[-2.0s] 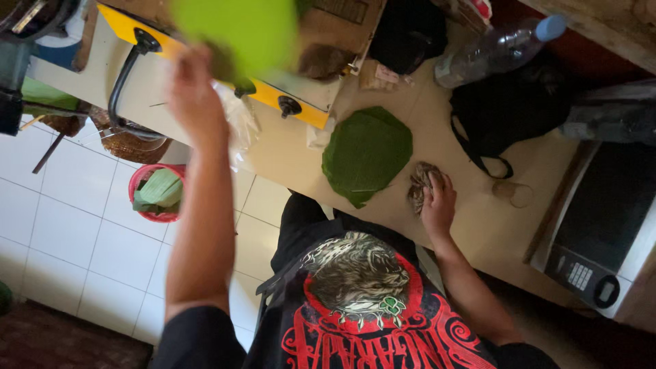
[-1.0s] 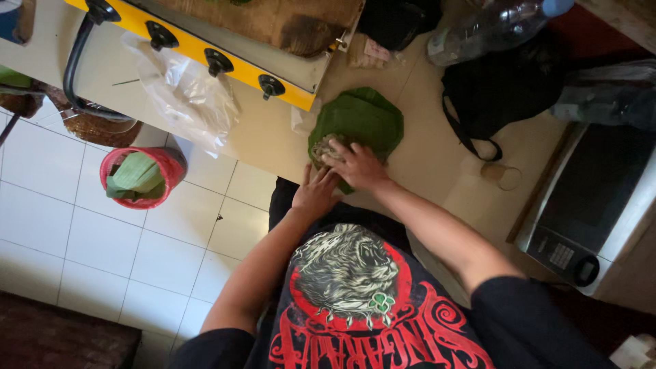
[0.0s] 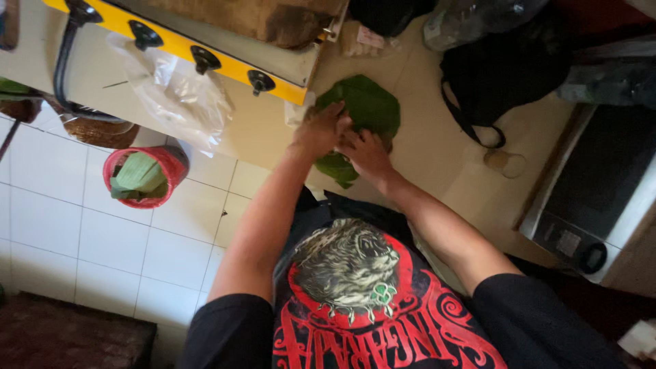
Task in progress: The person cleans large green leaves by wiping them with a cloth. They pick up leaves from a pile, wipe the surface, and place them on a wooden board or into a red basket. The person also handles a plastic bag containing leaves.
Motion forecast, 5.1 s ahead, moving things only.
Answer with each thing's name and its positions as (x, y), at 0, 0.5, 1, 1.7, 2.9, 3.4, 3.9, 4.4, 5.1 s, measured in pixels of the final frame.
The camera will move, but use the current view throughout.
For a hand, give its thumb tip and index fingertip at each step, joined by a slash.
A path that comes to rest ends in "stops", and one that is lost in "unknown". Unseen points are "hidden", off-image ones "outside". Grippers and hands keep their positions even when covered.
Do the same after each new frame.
crumpled brown-grey cloth: (343, 136) (362, 162) (369, 182) (373, 99) (419, 166) (355, 137) (350, 90) (346, 154) (333, 137)
round-cut green banana leaf: (361, 118) (361, 118) (361, 118) (361, 118) (211, 1) outside stops
left hand: (347, 120)/(344, 106) (336, 131)/(344, 114) (329, 135)/(345, 112) (329, 176)/(348, 158) (224, 26)/outside (343, 192)/(344, 164) (345, 196)/(346, 162) stops
right hand: (349, 157)/(337, 150) (374, 172)/(361, 159) (381, 189)/(370, 179) (383, 119)/(369, 102) (423, 167)/(430, 152) (362, 148)/(357, 133) (364, 112)/(348, 93) (365, 159)/(347, 154) (343, 148)/(323, 140)

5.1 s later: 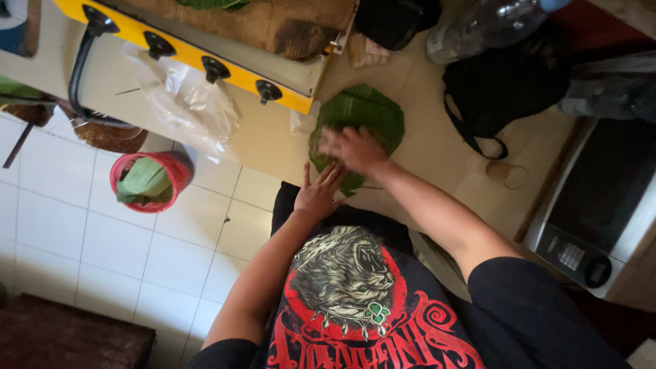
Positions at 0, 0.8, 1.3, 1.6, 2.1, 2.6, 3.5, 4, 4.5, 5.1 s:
crumpled brown-grey cloth: (333, 144) (420, 162) (414, 178) (416, 175) (397, 151) (339, 122) (378, 86) (337, 95) (360, 150) (410, 171)
round-cut green banana leaf: (361, 125) (348, 140) (111, 54) (200, 19) outside stops
left hand: (342, 204)/(344, 169) (329, 177)/(342, 161) (118, 67)/(116, 54) (198, 14)/outside (328, 185)/(332, 162) (337, 197)/(336, 165) (337, 200)/(339, 163) (339, 202)/(339, 165) (338, 200)/(339, 164) (334, 181)/(343, 170)
right hand: (343, 155)/(322, 146) (422, 157)/(428, 142) (417, 175)/(423, 163) (418, 174)/(425, 161) (399, 157)/(403, 141) (354, 140)/(337, 125) (375, 111)/(365, 94) (349, 121)/(335, 104) (375, 159)/(355, 151) (414, 176)/(415, 161)

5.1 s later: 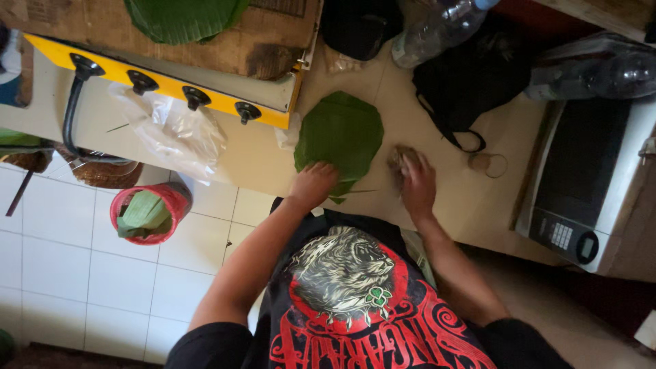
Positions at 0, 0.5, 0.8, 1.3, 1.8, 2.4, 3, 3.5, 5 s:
crumpled brown-grey cloth: (403, 166) (408, 171) (405, 172) (385, 144) (324, 105) (337, 152) (403, 121) (399, 169) (320, 157)
round-cut green banana leaf: (339, 138) (174, 61) (204, 20) (178, 34) (178, 34) (178, 34) (178, 34) (178, 34) hidden
round-cut green banana leaf: hidden (338, 140) (338, 140) (338, 140) (338, 140) (338, 140) (338, 140) (340, 142) (177, 22)
left hand: (330, 183)/(337, 171) (128, 101)/(130, 90) (168, 30)/(169, 15) (314, 174)/(317, 154) (334, 202)/(330, 169) (336, 200)/(329, 166) (328, 190)/(335, 165) (328, 188)/(338, 169) (325, 199)/(321, 174)
right hand: (407, 170)/(406, 156) (410, 173)/(411, 160) (406, 175)/(408, 161) (390, 150)/(392, 134) (334, 121)/(321, 109) (356, 164)/(337, 157) (404, 127)/(406, 112) (403, 171)/(405, 159) (331, 168)/(317, 159)

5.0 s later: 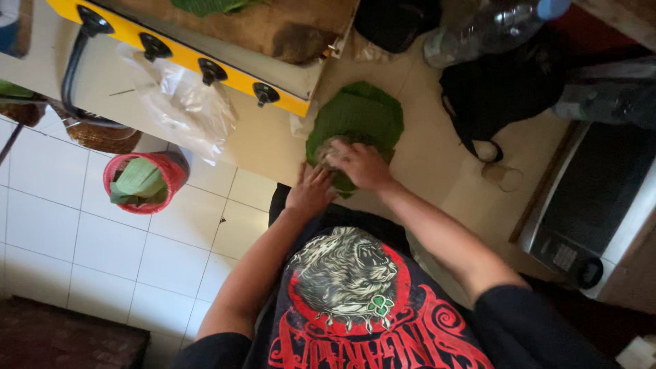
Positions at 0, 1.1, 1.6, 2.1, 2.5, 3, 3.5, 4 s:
crumpled brown-grey cloth: (335, 152) (337, 88) (420, 161) (408, 183) (408, 185) (368, 146) (360, 90) (333, 140)
round-cut green banana leaf: (357, 128) (357, 128) (352, 134) (201, 71) outside (220, 12) stops
left hand: (335, 195)/(334, 169) (340, 201)/(336, 163) (338, 177)/(347, 154) (169, 93)/(177, 90) (205, 16)/outside (339, 196)/(342, 165) (344, 203)/(344, 165) (345, 201)/(342, 164)
right hand: (345, 164)/(332, 154) (346, 108)/(333, 94) (423, 162)/(429, 147) (407, 184)/(413, 171) (408, 186)/(415, 173) (373, 160)/(371, 145) (366, 111)/(354, 97) (342, 149)/(323, 141)

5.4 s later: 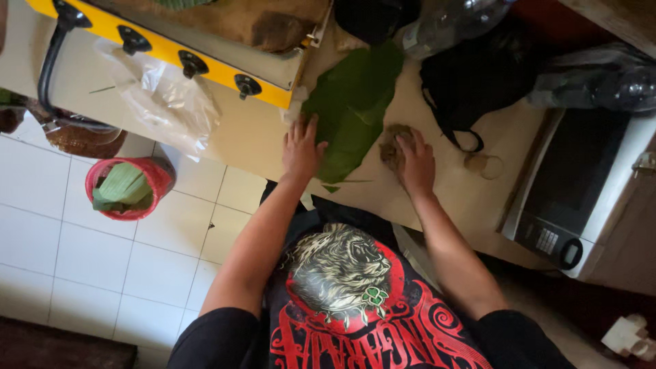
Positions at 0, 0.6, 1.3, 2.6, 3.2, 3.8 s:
crumpled brown-grey cloth: (395, 148) (381, 150) (381, 150) (381, 150) (360, 150) (285, 115)
green banana leaf section: (371, 80) (369, 85) (381, 101) (174, 98) stops
narrow green banana leaf piece: (318, 111) (303, 122) (216, 115) (202, 133) stops
round-cut green banana leaf: (343, 138) (343, 138) (343, 138) (313, 110) (302, 129) (299, 134)
left hand: (323, 147)/(314, 117) (303, 148)/(286, 121) (224, 141)/(198, 130) (272, 154)/(267, 135) (300, 179)/(297, 145) (301, 182)/(297, 144)
right hand: (399, 151)/(397, 137) (382, 84)/(400, 78) (386, 103)/(393, 95) (345, 81)/(348, 67) (365, 152)/(368, 126) (297, 128)/(283, 114)

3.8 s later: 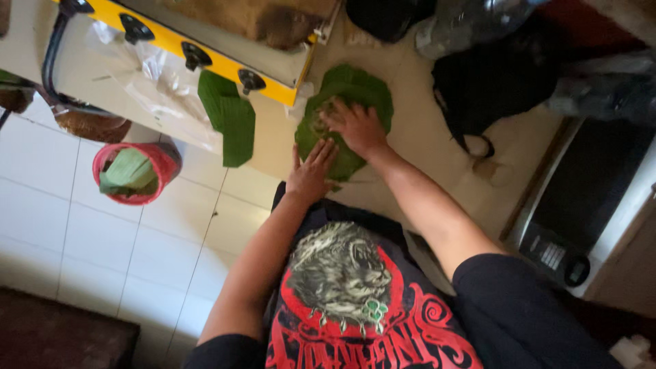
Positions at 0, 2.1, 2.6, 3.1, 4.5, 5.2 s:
crumpled brown-grey cloth: (330, 117) (413, 140) (414, 133) (333, 113) (405, 159) (406, 164)
round-cut green banana leaf: (338, 135) outside outside outside outside hidden
round-cut green banana leaf: hidden (336, 127) (336, 127) (336, 127) (338, 132) outside
left hand: (337, 184)/(336, 146) outside (330, 168)/(330, 136) (341, 188)/(339, 149) (331, 176)/(331, 173) outside
right hand: (337, 129)/(324, 114) (410, 152)/(418, 131) (413, 127)/(425, 111) (343, 128)/(325, 119) (407, 158)/(412, 143) (409, 161)/(416, 147)

